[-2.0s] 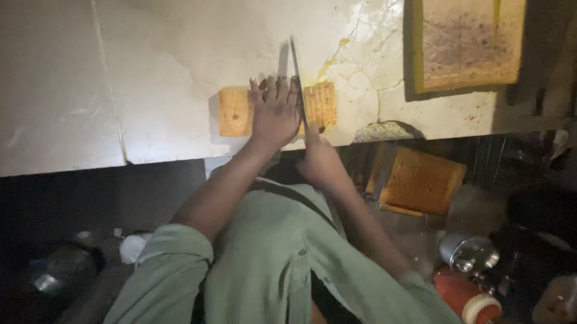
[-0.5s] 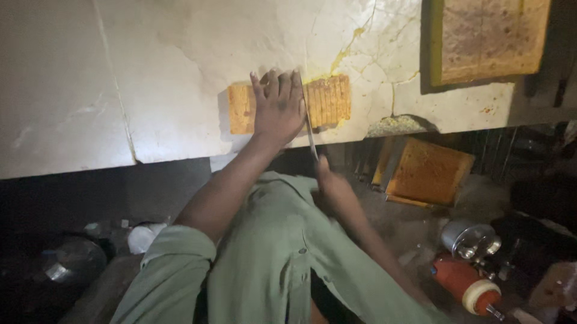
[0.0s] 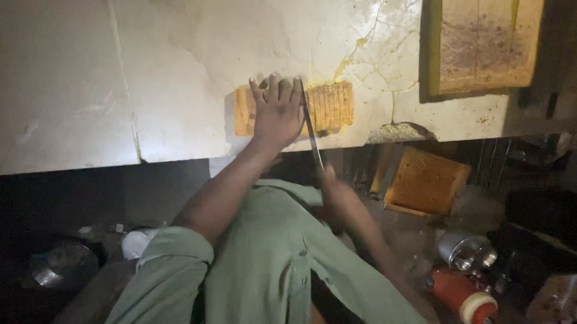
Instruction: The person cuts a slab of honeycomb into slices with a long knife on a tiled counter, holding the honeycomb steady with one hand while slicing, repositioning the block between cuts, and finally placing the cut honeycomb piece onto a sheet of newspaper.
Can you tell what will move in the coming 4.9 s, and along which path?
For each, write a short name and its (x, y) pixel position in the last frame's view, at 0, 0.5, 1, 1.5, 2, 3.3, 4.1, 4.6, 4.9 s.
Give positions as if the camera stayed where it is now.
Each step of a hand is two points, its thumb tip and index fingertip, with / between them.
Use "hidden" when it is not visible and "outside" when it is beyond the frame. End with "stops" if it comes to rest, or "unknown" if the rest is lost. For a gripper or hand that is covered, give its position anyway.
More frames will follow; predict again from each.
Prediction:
long knife: (312, 137) (297, 76) (295, 79) (296, 106) (299, 134) (287, 123) (278, 107) (284, 144) (272, 86)
left hand: (301, 109)/(294, 80) (295, 101)/(289, 70) (291, 100)/(285, 69) (291, 104)/(283, 74) (288, 105)/(280, 75) (275, 106)/(269, 75) (273, 107)/(264, 79) (272, 112)/(265, 81) (265, 112)/(260, 79)
right hand: (309, 190)/(324, 151) (301, 148)/(309, 118) (299, 146)/(307, 121) (305, 166)/(311, 143) (301, 191)/(308, 166) (289, 175)/(299, 157) (281, 170)/(291, 147) (282, 201)/(288, 171) (273, 150)/(279, 126)

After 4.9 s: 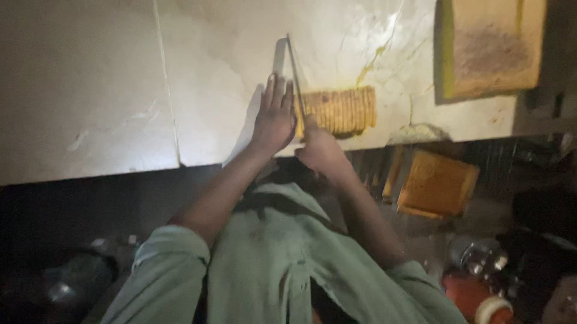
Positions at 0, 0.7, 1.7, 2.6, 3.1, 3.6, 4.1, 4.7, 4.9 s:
long knife: (298, 88) (288, 80) (288, 111) (279, 91) (280, 94) (275, 114) (284, 91) (392, 87) (359, 67)
short yellow end slice: hidden hidden hidden hidden hidden hidden (260, 110) (241, 49) (356, 4)
left hand: (293, 112)/(289, 81) (287, 110)/(282, 79) (283, 112)/(277, 81) (278, 111)/(272, 82) (273, 113)/(264, 84) (269, 117)/(265, 89) (251, 108)/(237, 84) (248, 56)/(217, 21) (282, 123)/(277, 85)
right hand: (298, 149)/(303, 126) (297, 152)/(301, 126) (297, 172)/(302, 146) (280, 161)/(290, 134) (279, 156)/(290, 137) (273, 179)/(285, 157) (279, 164)/(292, 151) (376, 141)/(382, 132) (363, 119)/(368, 108)

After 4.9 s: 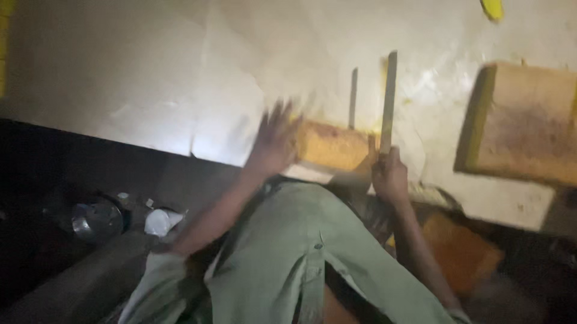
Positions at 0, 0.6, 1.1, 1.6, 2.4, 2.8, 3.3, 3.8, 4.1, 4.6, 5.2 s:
long knife: (388, 112) outside (207, 25) (451, 134) (473, 217) (522, 164) (402, 147) (365, 176) (381, 143) (367, 170) (384, 205)
golden-brown rectangular block: (334, 148) (130, 51) outside stops
golden-brown rectangular block: (505, 119) (505, 119) (505, 119) (505, 119) (505, 119) (484, 132) (342, 161) (334, 160) (333, 160) (332, 162) (333, 157)
short yellow end slice: (384, 66) (384, 66) (384, 66) (384, 66) (466, 10) hidden hidden hidden hidden hidden hidden
left hand: (294, 145)/(297, 110) (124, 78)/(82, 49) (74, 15)/outside (255, 162)/(241, 132) (466, 76)/(485, 56) (486, 108)/(500, 83) (325, 160)/(316, 127) (355, 185)/(376, 145) (372, 167)/(380, 141) (368, 171)/(377, 142) (368, 166)/(370, 151)
right hand: (378, 164)/(386, 154) (183, 56)/(178, 48) (221, 66)/(230, 57) (432, 183)/(432, 180) (443, 232)/(453, 232) (472, 197)/(481, 191) (389, 191)/(386, 184) (361, 215)/(363, 210) (368, 188)/(380, 180) (354, 217)/(363, 207) (367, 243)/(380, 234)

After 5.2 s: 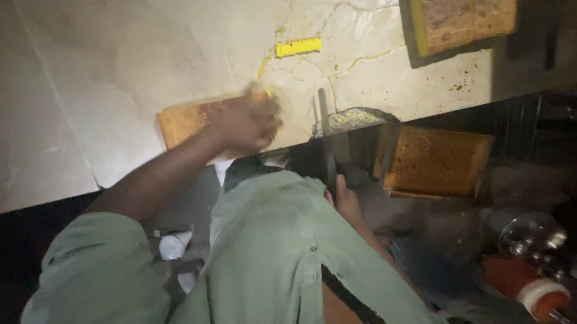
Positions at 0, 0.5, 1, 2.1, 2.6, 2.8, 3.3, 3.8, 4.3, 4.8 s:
long knife: (327, 144) (233, 69) (201, 11) (212, 53) (205, 44) (211, 67) (241, 136) (237, 142) outside (300, 47)
golden-brown rectangular block: (215, 121) (192, 78) (197, 78) (189, 77) (182, 74) (180, 71) (186, 75) outside outside (213, 105)
long thin yellow trimming: hidden hidden hidden (210, 52) (210, 52) (210, 52) (210, 52) (210, 52) outside hidden
left hand: (270, 113)/(268, 95) (207, 38)/outside (202, 33)/(194, 9) (217, 110)/(206, 79) (221, 113)/(203, 73) (218, 106)/(202, 72) (219, 107)/(206, 73) (159, 72)/(161, 49) outside (250, 125)/(245, 72)
right hand: (325, 189)/(335, 174) (248, 128)/(252, 104) (200, 69)/(217, 50) (222, 106)/(231, 92) (215, 98)/(220, 72) (224, 113)/(229, 91) (253, 185)/(259, 170) (270, 171)/(276, 155) outside (310, 109)/(316, 95)

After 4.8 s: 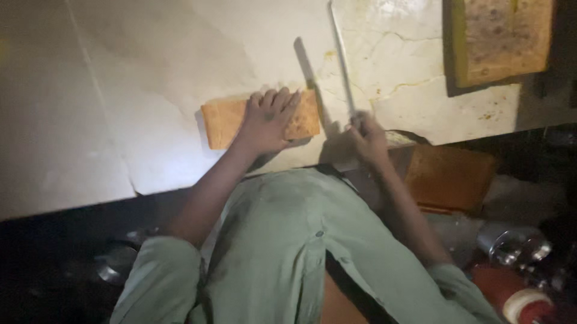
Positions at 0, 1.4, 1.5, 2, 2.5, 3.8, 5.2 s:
long knife: (343, 67) (314, 107) (308, 93) (313, 113) (318, 155) (308, 158) (293, 128)
golden-brown rectangular block: (261, 120) (262, 139) (263, 136) stops
left hand: (292, 140)/(293, 90) (309, 127)/(302, 99) (308, 126)/(301, 97) (307, 129)/(297, 100) (303, 131)/(294, 102) (295, 132)/(284, 102) (286, 129)/(275, 102)
right hand: (348, 127)/(355, 114) (319, 166)/(327, 142) (315, 159)/(324, 133) (321, 174)/(328, 152) (326, 202)/(331, 183) (312, 193)/(319, 191) (306, 186)/(312, 165)

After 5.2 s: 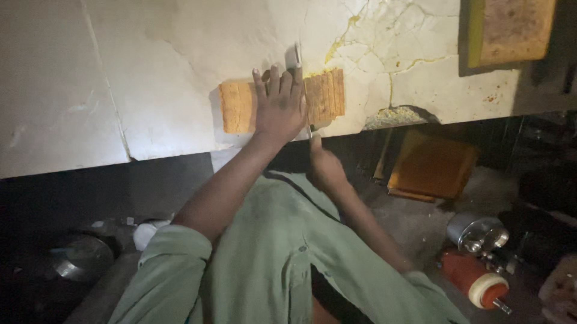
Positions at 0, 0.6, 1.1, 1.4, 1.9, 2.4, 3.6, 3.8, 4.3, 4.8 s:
long knife: (305, 101) (303, 109) (311, 136) (297, 78) (294, 107) (299, 139) (278, 107) (285, 126) (280, 115) (266, 62)
left hand: (302, 99)/(294, 67) (298, 99)/(289, 66) (294, 100)/(287, 69) (293, 96)/(284, 64) (288, 99)/(279, 67) (285, 101)/(277, 69) (274, 94)/(265, 62) (275, 97)/(264, 63) (273, 100)/(265, 66) (266, 99)/(258, 64)
right hand: (315, 162)/(321, 141) (304, 170)/(317, 153) (319, 179)/(321, 170) (300, 143)/(307, 119) (300, 175)/(315, 141) (296, 193)/(305, 169) (283, 174)/(292, 140) (292, 188)/(299, 158) (276, 182)/(290, 140) (274, 145)/(283, 116)

